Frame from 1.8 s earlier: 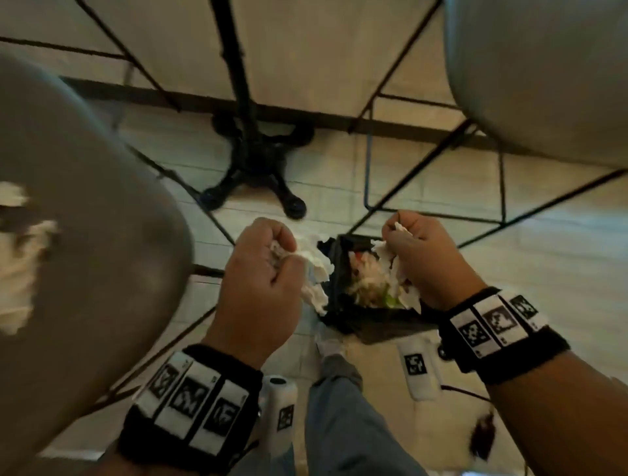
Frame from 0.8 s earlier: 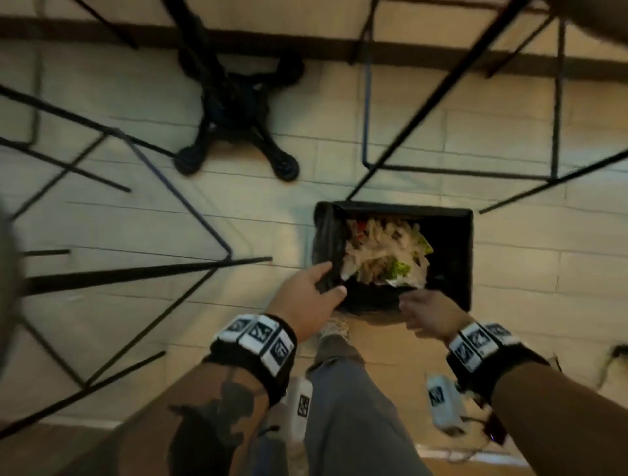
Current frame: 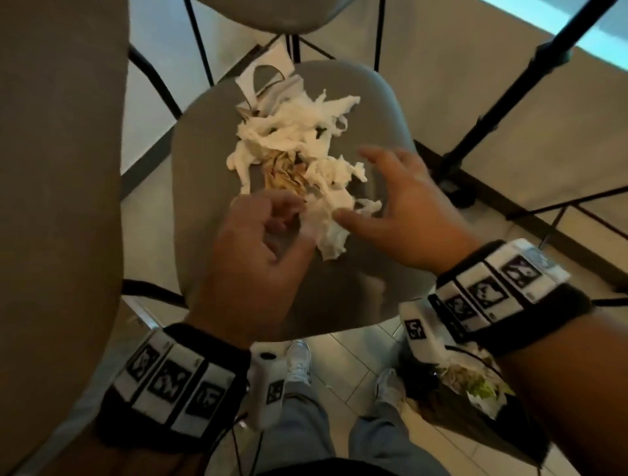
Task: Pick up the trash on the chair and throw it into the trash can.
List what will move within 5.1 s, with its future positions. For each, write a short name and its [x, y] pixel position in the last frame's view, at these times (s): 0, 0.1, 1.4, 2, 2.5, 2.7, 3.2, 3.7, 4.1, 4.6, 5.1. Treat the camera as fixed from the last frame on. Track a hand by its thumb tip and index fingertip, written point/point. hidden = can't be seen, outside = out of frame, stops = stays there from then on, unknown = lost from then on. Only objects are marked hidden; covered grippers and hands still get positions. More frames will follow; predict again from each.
crumpled brown paper ball: [286, 173] [286, 173] [479, 258] [537, 376] [512, 379] hidden hidden hidden hidden hidden hidden
long twisted white tissue: [334, 201] [334, 201] [536, 279] [560, 405] hidden hidden hidden hidden hidden hidden hidden
large crumpled white tissue: [285, 133] [285, 133] [285, 133] [285, 133] [285, 133] [285, 133] [285, 133] [285, 133] [279, 144] [323, 144] [590, 258]
left hand: [317, 227]/[302, 200] [287, 199]/[254, 159] [503, 290]/[502, 237] [545, 397]/[545, 371] [517, 388]/[495, 347] [513, 385]/[495, 345] [448, 353]/[447, 332] [298, 181]/[258, 136] [314, 163]/[278, 117] [303, 147]/[303, 151] [574, 253]/[559, 276]
right hand: [334, 215]/[356, 148] [305, 236]/[323, 146] [574, 297]/[568, 308] [571, 415]/[573, 419] [542, 420]/[548, 425] [513, 435]/[506, 430] [487, 317]/[481, 310] [319, 135]/[316, 77] [319, 157]/[310, 139] [342, 152]/[347, 145] [599, 274]/[603, 281]

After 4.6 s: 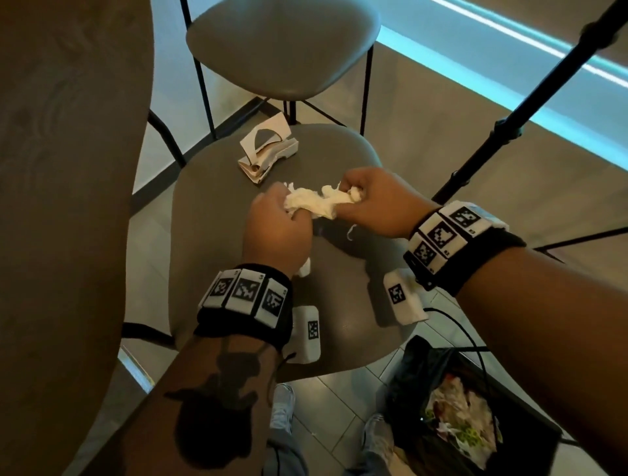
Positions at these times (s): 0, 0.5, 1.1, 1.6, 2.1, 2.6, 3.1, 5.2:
large crumpled white tissue: [316, 201] [540, 314] [542, 445] [515, 434] hidden hidden hidden hidden
left hand: [298, 203]/[298, 206] [529, 310]/[517, 330] [534, 441]/[529, 436] [504, 443]/[503, 403] unknown
right hand: [332, 209]/[337, 203] [551, 328]/[555, 334] [547, 458]/[551, 461] [524, 461]/[541, 454] unknown

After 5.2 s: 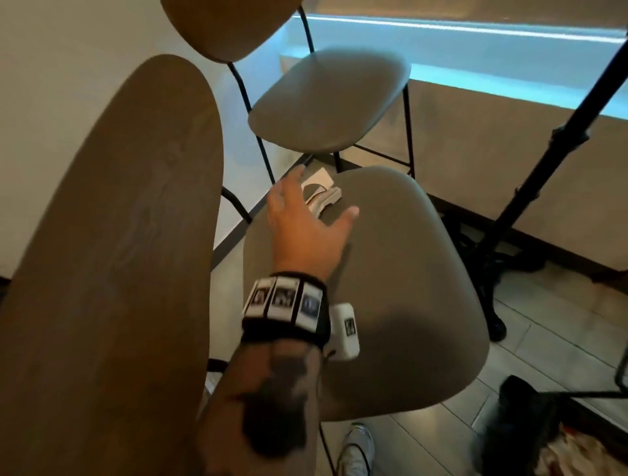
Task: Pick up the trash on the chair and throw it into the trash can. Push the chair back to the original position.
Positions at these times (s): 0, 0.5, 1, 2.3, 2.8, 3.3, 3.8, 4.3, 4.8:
folded white cardboard piece: [320, 191] [431, 235] [592, 299] hidden hidden hidden hidden hidden hidden
gray chair with wooden backrest: [363, 290] [363, 290] [363, 290] [363, 290] [363, 290] [328, 318] [211, 411] [312, 352] [344, 374]

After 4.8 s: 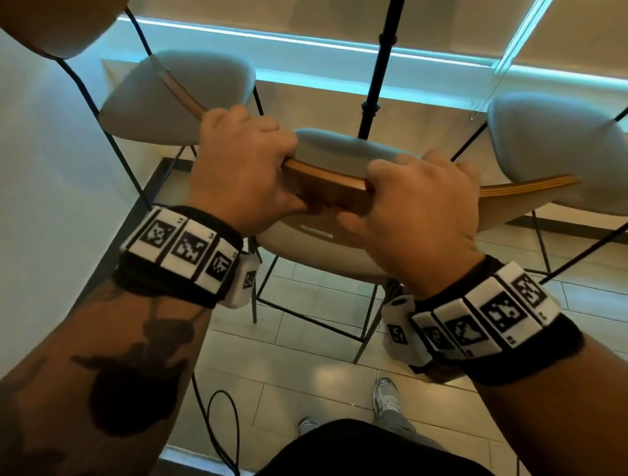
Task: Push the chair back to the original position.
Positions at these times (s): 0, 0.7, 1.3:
gray chair with wooden backrest: [334, 208] [356, 192] [365, 172]
left hand: [333, 198]/[285, 172] [343, 196]/[297, 175] [355, 169]/[314, 148]
right hand: [332, 208]/[367, 198] [367, 207]/[416, 205] [376, 176]/[419, 169]

